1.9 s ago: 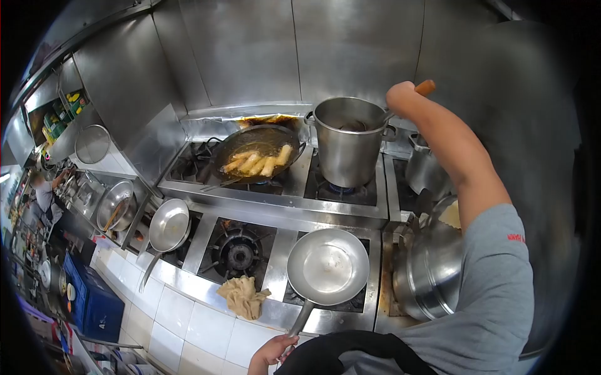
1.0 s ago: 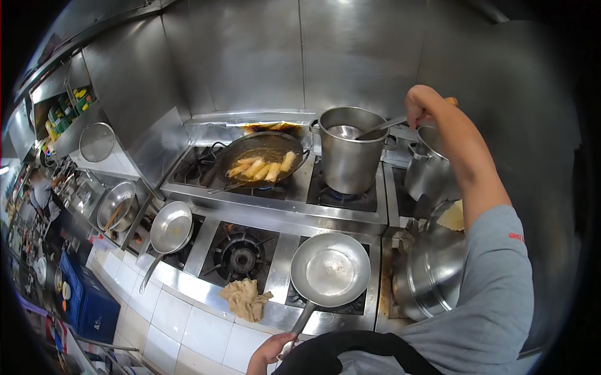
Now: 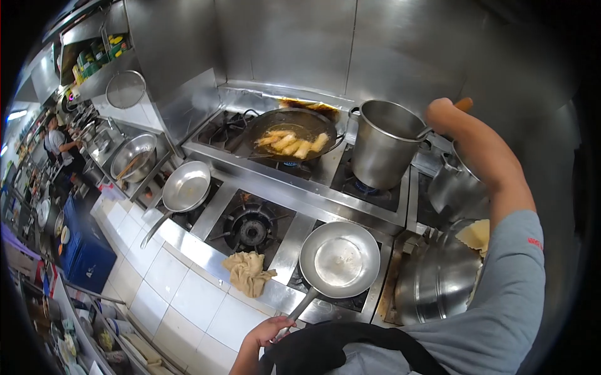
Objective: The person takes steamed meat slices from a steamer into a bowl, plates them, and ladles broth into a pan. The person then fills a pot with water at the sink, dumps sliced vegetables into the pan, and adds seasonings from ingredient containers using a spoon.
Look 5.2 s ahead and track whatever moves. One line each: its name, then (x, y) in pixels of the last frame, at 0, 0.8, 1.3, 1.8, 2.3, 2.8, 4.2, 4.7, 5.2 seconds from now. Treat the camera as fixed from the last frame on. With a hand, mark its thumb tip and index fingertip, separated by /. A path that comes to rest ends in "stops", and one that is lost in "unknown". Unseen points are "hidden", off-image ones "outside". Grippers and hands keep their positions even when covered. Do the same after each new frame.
steel ladle with wooden handle: (424, 132) (426, 133) (438, 126) (463, 168) (394, 298) (389, 308) (434, 122) (429, 130) (426, 132)
left hand: (294, 320)/(297, 325) (293, 320)/(295, 324) (291, 320)/(295, 324) (249, 323)/(254, 328) (212, 351)/(213, 353) (211, 352)/(214, 354) (259, 346)/(258, 350) (262, 344)/(265, 344) (259, 343)/(261, 346)
right hand: (440, 131)/(436, 123) (444, 142)/(447, 137) (472, 140)/(479, 136) (522, 198)/(532, 193) (435, 325)/(442, 314) (413, 332)/(412, 328) (452, 107)/(454, 107) (446, 128)/(444, 125) (443, 131)/(444, 130)

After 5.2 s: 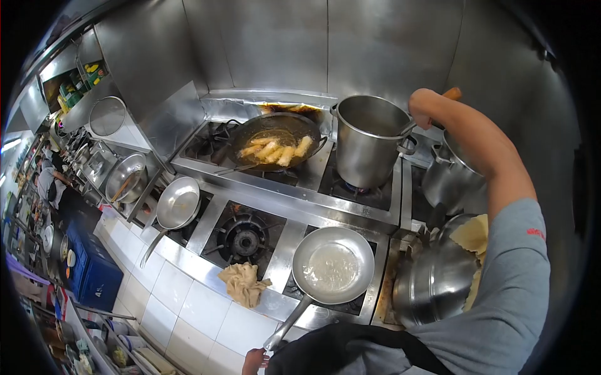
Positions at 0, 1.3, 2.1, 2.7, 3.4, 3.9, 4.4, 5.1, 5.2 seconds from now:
steel ladle with wooden handle: (410, 127) (457, 144) (374, 334) (387, 328) (427, 277) (414, 112) (411, 126) (457, 153) (450, 185)
left hand: (261, 350)/(264, 352) (233, 348)/(235, 350) (248, 347)/(252, 350) (231, 345)/(232, 347) (237, 342)/(238, 344) (250, 350)/(250, 353) (251, 353)/(252, 358) (240, 343)/(241, 340) (245, 338)/(250, 338)
right hand: (429, 123)/(430, 122) (507, 166)/(518, 160) (418, 327)/(421, 320) (428, 324)/(427, 321) (476, 294)/(484, 288) (443, 106)/(444, 107) (435, 130)/(433, 120) (510, 190)/(523, 179) (507, 222)/(521, 216)

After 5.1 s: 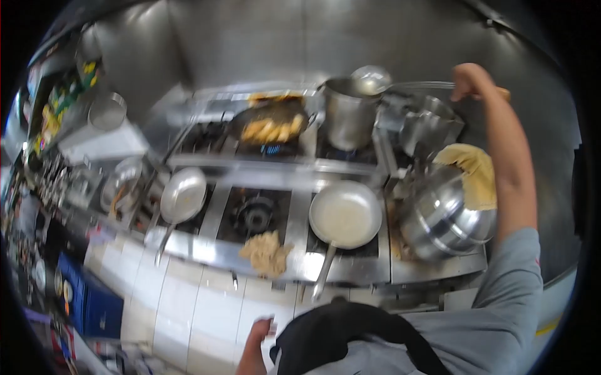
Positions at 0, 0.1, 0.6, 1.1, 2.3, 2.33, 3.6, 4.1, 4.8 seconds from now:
steel ladle with wooden handle: (421, 85) (425, 100) (402, 217) (382, 293) outside outside (273, 210) stops
two-handled steel pot: hidden hidden hidden hidden (361, 336) (354, 336) (134, 317) (100, 268) (90, 206)
left hand: (273, 322)/(273, 320) (280, 311)/(283, 312) (329, 288)/(336, 293) (321, 326)/(328, 331) (345, 332)/(341, 332) (336, 333)/(332, 332) (124, 338)/(129, 342) (72, 277)/(76, 281) (62, 197)/(64, 201)
right hand: (460, 101)/(468, 95) (466, 119)/(474, 115) (431, 247)/(431, 243) (401, 334)/(404, 333) outside outside (167, 264)/(171, 262) (81, 241)/(87, 242) (81, 167)/(86, 166)

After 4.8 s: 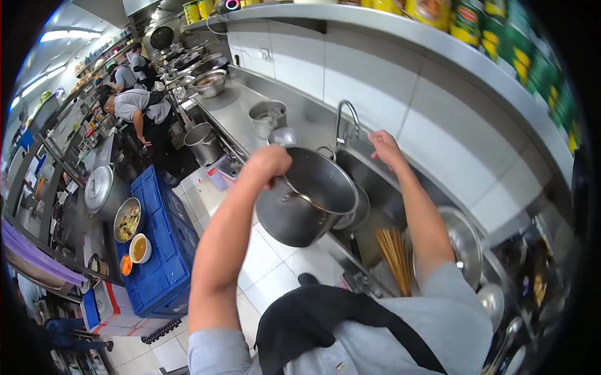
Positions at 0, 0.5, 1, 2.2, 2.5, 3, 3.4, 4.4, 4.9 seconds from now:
two-handled steel pot: (306, 195) (315, 126) (293, 131) hidden hidden hidden (328, 184) stops
steel mixing bowl: outside outside outside outside outside hidden (498, 369) hidden hidden
sliced vegetables: outside outside outside outside outside hidden (495, 361) hidden (513, 368)
curved steel faucet: (347, 114) (325, 109) (332, 119) stops
left hand: (282, 166)/(277, 177) (287, 128)/(284, 136) (262, 145)/(261, 157) outside unknown
right hand: (368, 135)/(370, 139) (323, 106)/(328, 115) (334, 156)/(332, 151) outside outside outside outside outside outside

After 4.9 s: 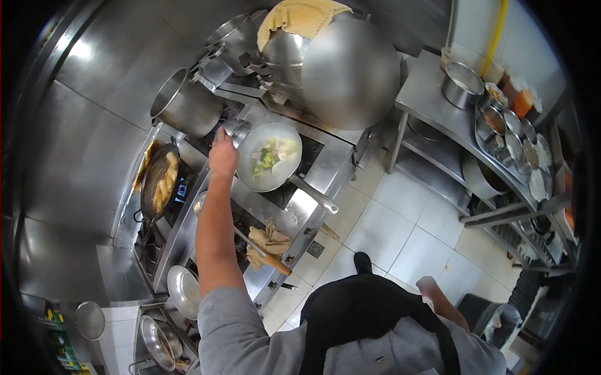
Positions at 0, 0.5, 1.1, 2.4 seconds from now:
steel ladle with wooden handle: (244, 237) (244, 237) (231, 233) (426, 233)
steel mixing bowl: (233, 137) (215, 253) outside hidden
left hand: (228, 144)/(225, 140) (217, 276)/(220, 276) outside (447, 224)/(442, 230)
right hand: (416, 285)/(418, 286) (289, 260)/(290, 253) (260, 262)/(261, 259) (529, 163)/(528, 159)

